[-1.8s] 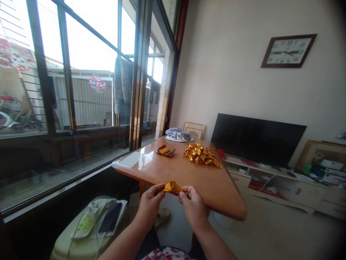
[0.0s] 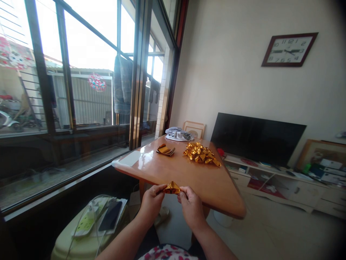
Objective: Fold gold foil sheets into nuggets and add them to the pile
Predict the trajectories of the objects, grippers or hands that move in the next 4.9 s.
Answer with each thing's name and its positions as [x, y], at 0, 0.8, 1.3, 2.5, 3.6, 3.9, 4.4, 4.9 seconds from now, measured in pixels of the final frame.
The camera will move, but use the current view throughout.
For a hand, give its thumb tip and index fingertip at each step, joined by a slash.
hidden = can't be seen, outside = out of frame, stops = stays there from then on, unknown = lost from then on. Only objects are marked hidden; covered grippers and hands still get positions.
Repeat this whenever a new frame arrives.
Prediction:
folded gold foil sheet: [172, 188] [172, 189] [172, 188] [172, 194] [164, 195] [160, 196] [157, 203] [158, 200]
left hand: [167, 192]/[169, 186] [167, 193]/[170, 188] [164, 192]/[169, 187] [165, 200]/[173, 191] [159, 193]/[159, 195] [154, 191]/[153, 197] [154, 196]/[152, 202] [156, 189]/[162, 196]
right hand: [180, 191]/[178, 190] [180, 193]/[177, 191] [181, 193]/[178, 191] [179, 198]/[172, 192] [171, 200]/[170, 193] [169, 202]/[168, 191] [168, 207]/[161, 206] [167, 208]/[162, 207]

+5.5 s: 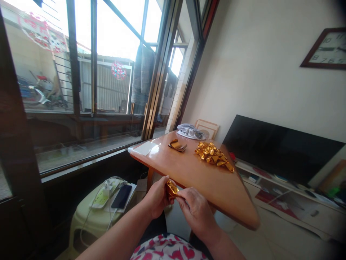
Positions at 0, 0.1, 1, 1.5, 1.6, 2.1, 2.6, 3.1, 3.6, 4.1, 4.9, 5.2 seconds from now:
folded gold foil sheet: [172, 188] [172, 188] [171, 187] [173, 186] [173, 187] [173, 188] [174, 188] [174, 186] [177, 185] [184, 182] stops
left hand: [170, 178]/[175, 184] [170, 178]/[175, 184] [169, 179]/[173, 184] [168, 174]/[172, 180] [168, 174]/[173, 181] [169, 175]/[174, 185] [170, 174]/[173, 182] [169, 172]/[177, 179] [169, 174]/[179, 177] [177, 184]/[179, 180] [175, 186]/[179, 181] [175, 186]/[181, 182]
right hand: [180, 199]/[177, 197] [181, 198]/[177, 196] [183, 197]/[182, 191] [180, 196]/[177, 204] [182, 194]/[177, 203] [181, 194]/[176, 204] [181, 192]/[175, 204] [182, 190]/[178, 201] [183, 188]/[181, 199] [194, 188]/[193, 197] [195, 191]/[189, 186] [194, 192]/[189, 183]

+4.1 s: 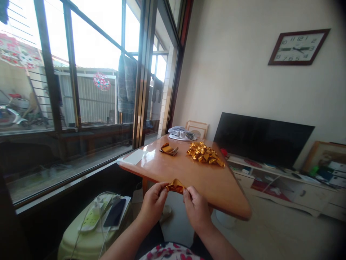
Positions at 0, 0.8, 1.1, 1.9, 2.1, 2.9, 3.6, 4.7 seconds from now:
left hand: [168, 189]/[171, 185] [167, 191]/[171, 186] [168, 192]/[173, 187] [167, 191]/[172, 187] [168, 191]/[171, 187] [167, 192]/[172, 191] [166, 193]/[168, 198] [167, 195]/[170, 200]
right hand: [186, 190]/[186, 199] [187, 193]/[182, 189] [186, 195]/[181, 186] [185, 195]/[181, 187] [186, 195]/[182, 192] [185, 192]/[185, 201] [185, 191]/[183, 199] [179, 195]/[177, 194]

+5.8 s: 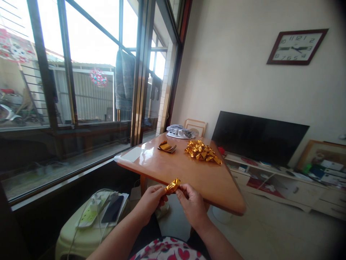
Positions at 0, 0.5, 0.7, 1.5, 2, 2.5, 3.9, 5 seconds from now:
folded gold foil sheet: [173, 186] [172, 185] [170, 184] [168, 188] [165, 191] [166, 190] [172, 185] [172, 184]
left hand: [167, 190]/[169, 196] [168, 191]/[170, 196] [166, 192]/[169, 196] [170, 195]/[171, 199] [167, 189]/[170, 188] [165, 184]/[165, 180] [166, 185]/[166, 178] [168, 191]/[171, 185]
right hand: [177, 190]/[177, 191] [178, 189]/[180, 196] [179, 189]/[179, 191] [177, 194]/[172, 189] [175, 197]/[169, 193] [174, 193]/[174, 199] [180, 191]/[176, 193] [182, 193]/[177, 192]

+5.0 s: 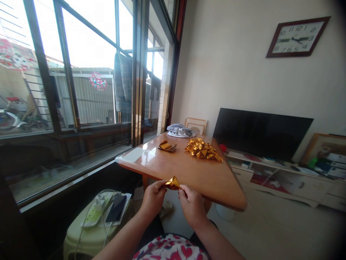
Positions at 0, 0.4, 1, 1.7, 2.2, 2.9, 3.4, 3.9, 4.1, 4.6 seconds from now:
folded gold foil sheet: [172, 183] [173, 184] [173, 185] [173, 184] [173, 183] [172, 186] [172, 186] [172, 186] [172, 186] [170, 194]
left hand: [168, 189]/[171, 183] [168, 189]/[171, 183] [167, 189]/[171, 184] [166, 188]/[170, 182] [166, 189]/[170, 183] [168, 189]/[170, 185] [168, 191]/[169, 188] [168, 193]/[170, 191] [168, 194]/[170, 192] [171, 197]/[172, 199]
right hand: [182, 190]/[177, 190] [182, 190]/[177, 189] [180, 191]/[175, 190] [182, 188]/[184, 188] [181, 189]/[180, 190] [180, 190]/[179, 189] [180, 189]/[178, 188] [183, 190]/[183, 182] [184, 189]/[182, 184] [178, 194]/[174, 182]

